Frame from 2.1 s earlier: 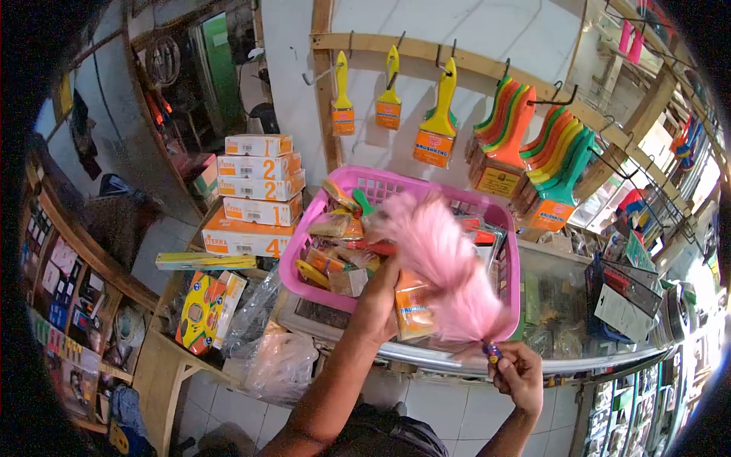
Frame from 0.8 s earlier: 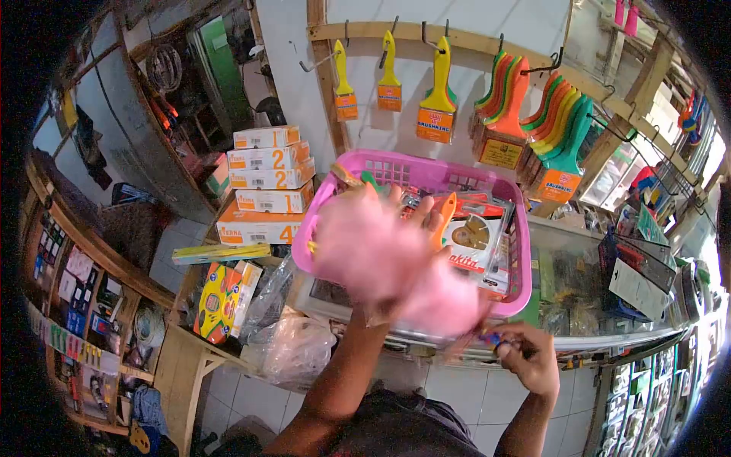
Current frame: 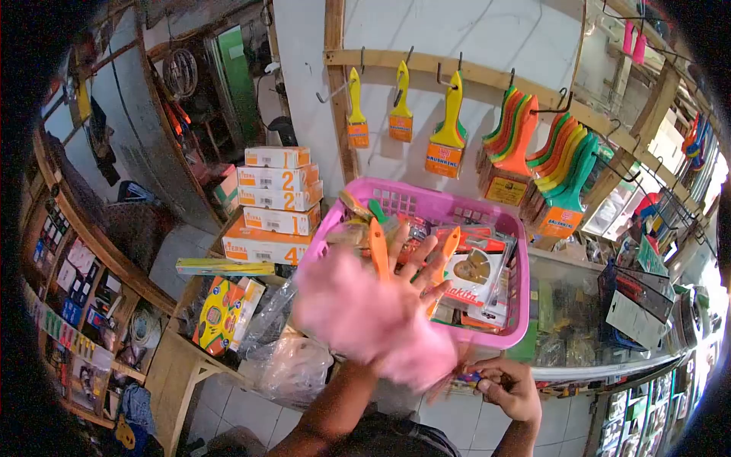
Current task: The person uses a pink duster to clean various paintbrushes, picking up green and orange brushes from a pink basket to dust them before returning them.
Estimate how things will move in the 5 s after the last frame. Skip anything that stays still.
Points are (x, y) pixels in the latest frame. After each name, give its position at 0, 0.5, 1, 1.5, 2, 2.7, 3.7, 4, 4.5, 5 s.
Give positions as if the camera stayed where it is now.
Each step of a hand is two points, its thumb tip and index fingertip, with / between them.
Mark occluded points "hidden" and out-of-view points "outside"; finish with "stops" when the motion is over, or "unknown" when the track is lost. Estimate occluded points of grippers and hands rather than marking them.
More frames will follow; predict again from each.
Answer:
pink feather duster: (377, 326) (392, 288) (345, 336) (415, 270) (368, 301) (406, 273) (439, 277) (447, 273) (425, 285) (418, 298)
orange-handled paintbrush: (380, 260) (379, 332) (386, 291) (384, 302) (382, 260) (384, 312) hidden hidden hidden hidden
left hand: (357, 257)/(404, 229) (352, 265)/(404, 232) (365, 261)/(407, 233) (355, 261)/(406, 243) (353, 259)/(404, 230) (359, 261)/(403, 234) (377, 271)/(407, 249) (379, 261)/(408, 242) (394, 289)/(402, 265) (414, 303)/(419, 288)
right hand: (479, 383)/(474, 367) (471, 376)/(464, 364) (461, 379)/(450, 368) (466, 361)/(461, 349) (461, 374)/(457, 358) (466, 367)/(465, 352) (508, 377)/(510, 360) (507, 366)/(507, 352) (493, 381)/(496, 365) (491, 388)/(493, 372)

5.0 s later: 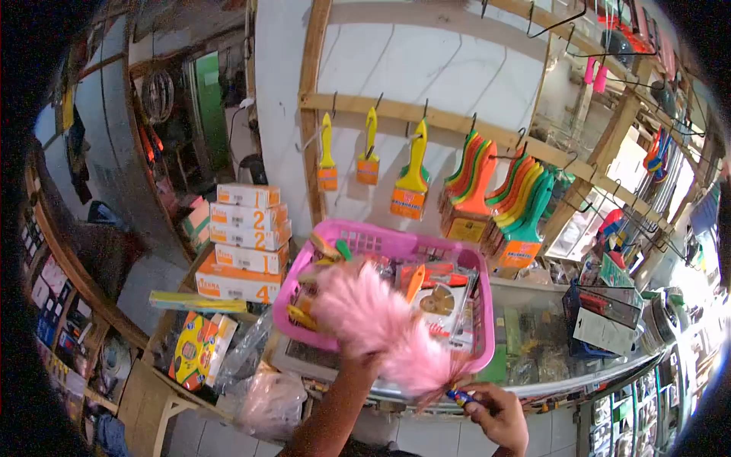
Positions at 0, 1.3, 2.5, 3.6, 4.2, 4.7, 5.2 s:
pink feather duster: (388, 331) (379, 335) (395, 318) (466, 293) (589, 236) (516, 334) (504, 355)
orange-handled paintbrush: hidden hidden hidden (382, 329) (354, 249) (360, 236) (357, 218)
left hand: (385, 336)/(389, 322) (338, 299)/(374, 277) (338, 315)/(370, 287) (370, 306)/(388, 300) (363, 244)/(369, 218) (359, 218)/(369, 196) (357, 199)/(360, 181)
right hand: (465, 407)/(465, 393) (454, 408)/(450, 395) (480, 386)/(474, 378) (508, 385)/(512, 372) (521, 337)/(525, 331) (523, 386)/(529, 383) (514, 355)/(524, 342)

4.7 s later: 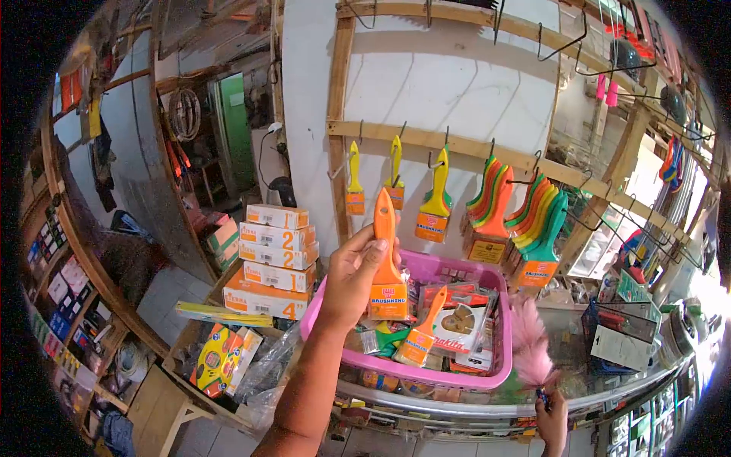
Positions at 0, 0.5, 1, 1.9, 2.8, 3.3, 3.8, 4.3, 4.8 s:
pink feather duster: (533, 352) (521, 371) (521, 371) (521, 371) (521, 371) (521, 371) (523, 367) (535, 350) (529, 317)
orange-handled paintbrush: (387, 257) (386, 241) (394, 236) (389, 187) (393, 182) stops
green-handled paintbrush: (370, 283) (370, 283) (370, 283) (370, 283) (370, 283) (370, 283) (383, 286) (395, 289) (426, 314)
left hand: (386, 241)/(396, 221) (385, 223)/(387, 207) (396, 204)/(396, 196) (383, 197)/(379, 192) (335, 289)/(346, 283) (360, 278)/(368, 274) (394, 295)/(388, 288) (371, 292)/(374, 276) (401, 330)/(410, 300)
right hand: (539, 403)/(545, 399) (530, 370)/(540, 357) (401, 260)/(402, 254) (383, 214)/(388, 213) (389, 242)/(391, 230) (543, 362)/(540, 359) (529, 398)/(542, 386) (535, 404)/(542, 395) (506, 409)/(510, 396)

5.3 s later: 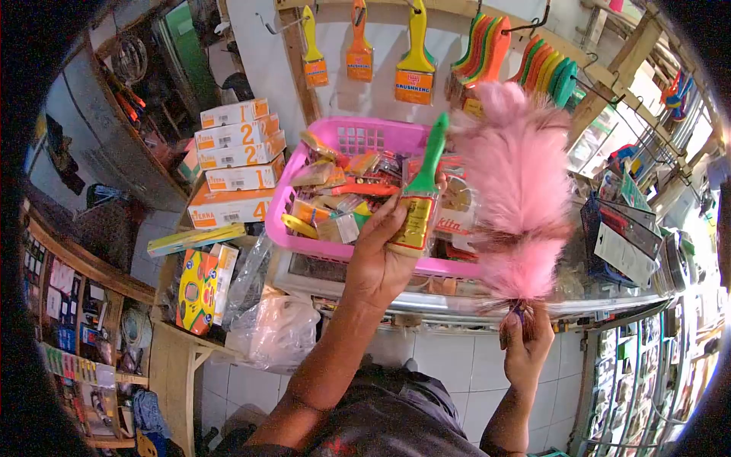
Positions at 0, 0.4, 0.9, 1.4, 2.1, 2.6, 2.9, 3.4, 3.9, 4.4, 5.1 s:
pink feather duster: (520, 206) (495, 193) (513, 178) (469, 183) (388, 216) (402, 212) (437, 187) (439, 189) (383, 221) (450, 179) (400, 193)
green-handled paintbrush: (424, 186) (405, 171) (394, 178) (405, 181) (403, 156) (407, 138) (399, 217) (399, 216) (397, 168) (403, 190) hidden
left hand: (402, 206)/(419, 174) (382, 186)/(392, 157) (370, 189)/(397, 169) (379, 194)/(398, 176) (371, 215)/(383, 193) (377, 212)/(394, 191) (381, 208)/(397, 187) (379, 210)/(395, 182) (374, 210)/(391, 186) (390, 207)/(397, 173) (383, 219)/(401, 206)
right hand: (514, 311)/(521, 294) (509, 317)/(517, 300) (514, 303)/(519, 286) (495, 298)/(506, 273) (457, 320)/(463, 291) (470, 312)/(474, 286) (480, 301)/(488, 276) (484, 302)/(493, 279) (458, 317)/(465, 292) (456, 299)/(463, 282) (429, 304)/(437, 285)

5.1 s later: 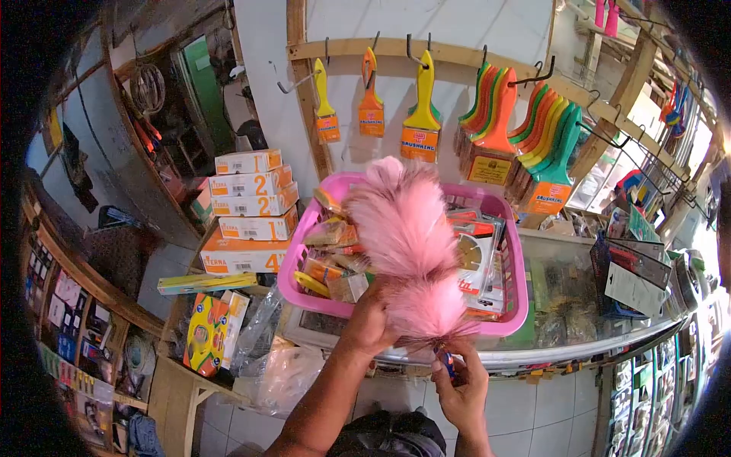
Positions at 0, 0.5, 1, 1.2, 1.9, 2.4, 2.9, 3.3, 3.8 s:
pink feather duster: (411, 254) (413, 256) (449, 240) (380, 271) (423, 254) (391, 267) (449, 253) (415, 272) (431, 266)
green-handled paintbrush: hidden hidden (404, 254) (398, 217) (404, 211) (409, 207) (407, 258) hidden hidden
left hand: (394, 282)/(412, 268) (401, 296)/(409, 266) (391, 265)/(412, 239) (379, 273)/(409, 248) (366, 267)/(405, 253) (371, 258)/(417, 249) (366, 259)/(416, 253) (378, 260)/(408, 242) (374, 257)/(417, 247)
right hand: (439, 362)/(447, 343) (442, 362)/(448, 343) (455, 361)/(462, 346) (444, 377)/(453, 353) (462, 366)/(469, 346) (451, 372)/(456, 351) (464, 368)/(471, 348) (462, 374)/(469, 354) (464, 375)/(472, 354)

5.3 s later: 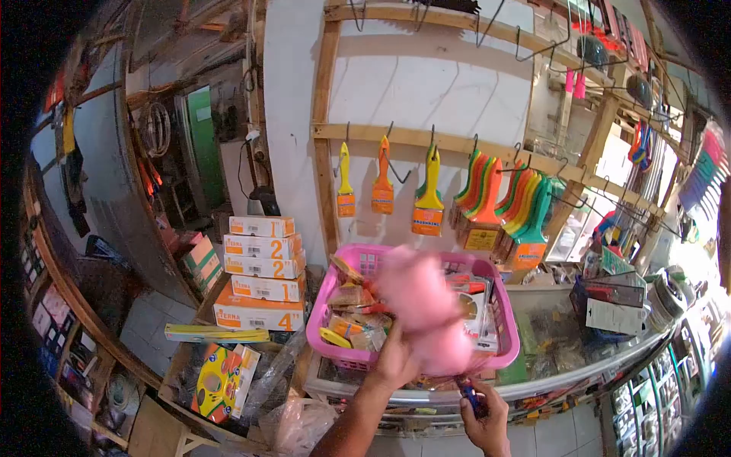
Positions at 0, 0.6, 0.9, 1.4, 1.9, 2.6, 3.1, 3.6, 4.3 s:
pink feather duster: (427, 314) (436, 316) (443, 309) (461, 304) (429, 321) (410, 332) (461, 298) (439, 310) (464, 309)
green-handled paintbrush: hidden hidden (417, 337) (426, 314) (420, 299) (411, 278) (420, 291) (405, 315) (422, 314)
left hand: (401, 311)/(435, 307) (399, 318)/(428, 301) (399, 314)/(426, 301) (416, 315)/(439, 303) (413, 317)/(433, 306) (428, 318)/(434, 298) (419, 300)/(420, 287) (409, 312)/(413, 292) (399, 310)/(427, 289)
right hand: (468, 399)/(476, 383) (476, 401)/(482, 382) (473, 397)/(480, 380) (487, 389)/(495, 373) (475, 403)/(483, 385) (474, 401)/(481, 383) (486, 388)/(490, 372) (477, 396)/(481, 379) (479, 407)/(484, 391)

